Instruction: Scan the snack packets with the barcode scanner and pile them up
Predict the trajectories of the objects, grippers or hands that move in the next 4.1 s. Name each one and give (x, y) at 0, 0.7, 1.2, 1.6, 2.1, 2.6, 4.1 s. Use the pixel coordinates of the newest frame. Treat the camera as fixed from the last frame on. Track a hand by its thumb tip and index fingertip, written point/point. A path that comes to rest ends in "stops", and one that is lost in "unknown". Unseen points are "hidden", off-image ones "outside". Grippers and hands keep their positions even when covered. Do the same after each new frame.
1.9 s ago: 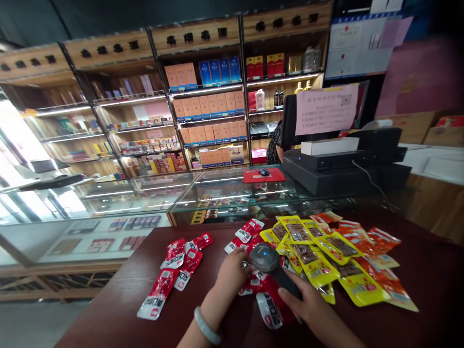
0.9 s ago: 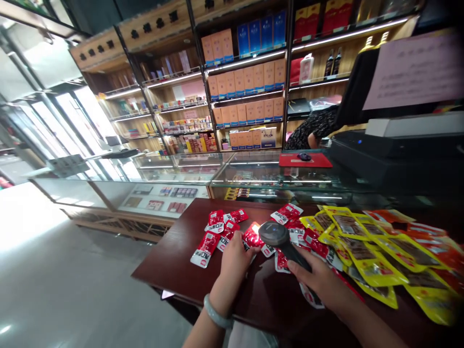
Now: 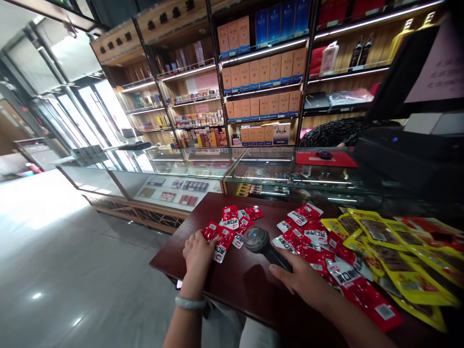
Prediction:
black handheld barcode scanner: (265, 247) (323, 242) (313, 243) (305, 243) (280, 245) (294, 244) (334, 231)
red and white snack packet: (210, 235) (222, 244) (222, 244) (222, 244) hidden hidden hidden
red and white snack packet: (284, 244) (291, 244) (287, 241) (277, 241) (222, 236) (222, 223) hidden
red and white snack packet: hidden (297, 219) (297, 219) (297, 219) (297, 219) (297, 219) (286, 213)
left hand: (215, 235)/(202, 232) (292, 247)/(279, 232) (280, 253)/(271, 237) (267, 251)/(264, 240) (222, 240)/(216, 230) (227, 225)/(218, 217) (287, 224)/(277, 212)
right hand: (272, 264)/(265, 250) (331, 261)/(321, 245) unknown

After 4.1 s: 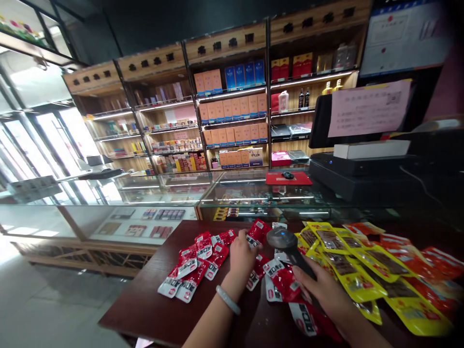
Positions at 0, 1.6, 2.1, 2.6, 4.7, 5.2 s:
black handheld barcode scanner: (289, 246) (278, 253) (273, 265) (246, 262) (266, 268) (247, 274)
red and white snack packet: (257, 271) (251, 270) (247, 269) (212, 264) hidden hidden
red and white snack packet: hidden (278, 234) (278, 234) (278, 234) (218, 249) (210, 248)
left hand: (258, 246)/(248, 234) (257, 278)/(242, 268) (246, 283)/(237, 266) (215, 272)/(206, 263) (224, 239)/(225, 245) unknown
right hand: (291, 263)/(286, 256) (279, 267)/(282, 279) (279, 282)/(274, 274) (248, 278)/(245, 271) (273, 288)/(266, 272) (251, 295)/(246, 278)

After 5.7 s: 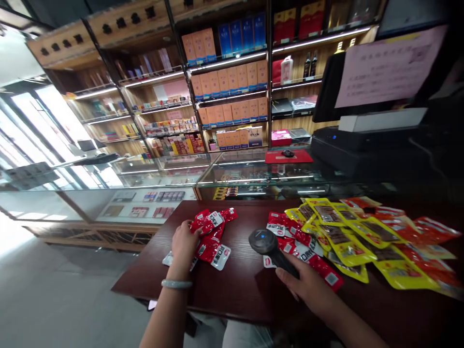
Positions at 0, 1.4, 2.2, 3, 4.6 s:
black handheld barcode scanner: (270, 249) (274, 232) (254, 239) (277, 249) (261, 253)
red and white snack packet: (277, 222) (247, 230) (207, 241) hidden hidden
red and white snack packet: hidden (257, 284) (257, 284) (261, 286) (207, 239)
left hand: (197, 228)/(191, 222) (247, 235)/(239, 230) (226, 256)/(224, 236) (258, 288)/(251, 248) (212, 240)/(192, 228)
right hand: (276, 266)/(270, 254) (273, 244)/(270, 243) (256, 254)/(255, 244) (281, 266)/(278, 254) (264, 271)/(261, 254)

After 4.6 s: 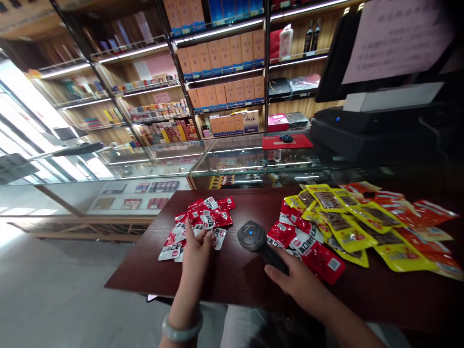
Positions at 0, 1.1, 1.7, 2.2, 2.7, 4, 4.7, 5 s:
black handheld barcode scanner: (261, 245) (314, 244) (288, 244) (258, 241) (297, 250) (265, 250) (320, 240) (323, 244)
red and white snack packet: (279, 237) (285, 237) (257, 236) (202, 226) hidden hidden hidden hidden
red and white snack packet: hidden hidden (290, 218) (290, 218) (290, 218) (214, 225) hidden hidden
large red and white snack packet: (319, 258) (319, 258) (319, 258) (319, 258) (319, 258) (319, 258) (304, 260) (288, 244)
left hand: (209, 232)/(187, 220) (283, 242)/(268, 233) (258, 246)/(244, 234) (209, 228)/(192, 218) (262, 237)/(255, 223) (219, 227)/(208, 227) (296, 261)/(281, 244) (285, 260)/(272, 244)
right hand: (265, 264)/(261, 245) (324, 265)/(309, 247) (297, 264)/(286, 249) (261, 259)/(257, 245) (306, 272)/(295, 251) (273, 269)/(266, 253) (326, 259)/(319, 241) (333, 265)/(321, 248)

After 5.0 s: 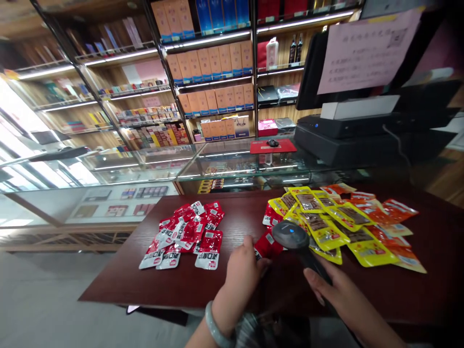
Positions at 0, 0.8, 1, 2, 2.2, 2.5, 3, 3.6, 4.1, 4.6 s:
black handheld barcode scanner: (298, 244) (230, 239) (233, 241) (305, 235) (290, 237) (249, 244) (248, 242) (286, 242) (281, 236) (276, 229)
large red and white snack packet: (267, 246) (177, 235) (176, 233) (177, 274) stops
red and white snack packet: (272, 215) (272, 215) (272, 215) (269, 219) (256, 222) (228, 223) (185, 222) hidden hidden hidden
red and white snack packet: hidden hidden hidden hidden hidden (270, 218) (270, 218) (270, 218) (273, 218) (245, 227)
left hand: (266, 261)/(254, 246) (188, 232)/(176, 226) (187, 232)/(173, 221) (263, 220)/(262, 221) (247, 217)/(244, 220) (224, 226)/(218, 225) (187, 224)/(182, 216) (259, 221)/(255, 214) (270, 220)/(260, 214) (242, 227)/(235, 224)
right hand: (304, 263)/(297, 248) (233, 256)/(233, 241) (237, 258)/(235, 243) (308, 251)/(303, 239) (294, 255)/(288, 242) (253, 261)/(248, 247) (254, 259)/(250, 246) (293, 261)/(287, 245) unknown

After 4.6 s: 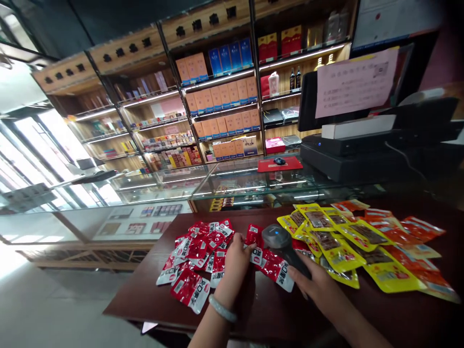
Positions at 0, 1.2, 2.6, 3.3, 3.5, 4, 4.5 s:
black handheld barcode scanner: (283, 246) (272, 248) (286, 252) (248, 248) (251, 250) (293, 257) (338, 258)
red and white snack packet: (278, 270) (278, 270) (259, 251) (195, 247) (195, 248) (211, 242) (211, 242)
left hand: (252, 245)/(245, 241) (254, 259)/(242, 244) (256, 264)/(250, 254) (205, 249)/(196, 246) (204, 246)/(192, 246) (259, 247)/(251, 241) (300, 250)/(290, 246)
right hand: (288, 262)/(283, 249) (274, 266)/(273, 257) (292, 272)/(288, 257) (251, 264)/(252, 255) (253, 265)/(253, 255) (298, 275)/(294, 260) (344, 279)/(334, 278)

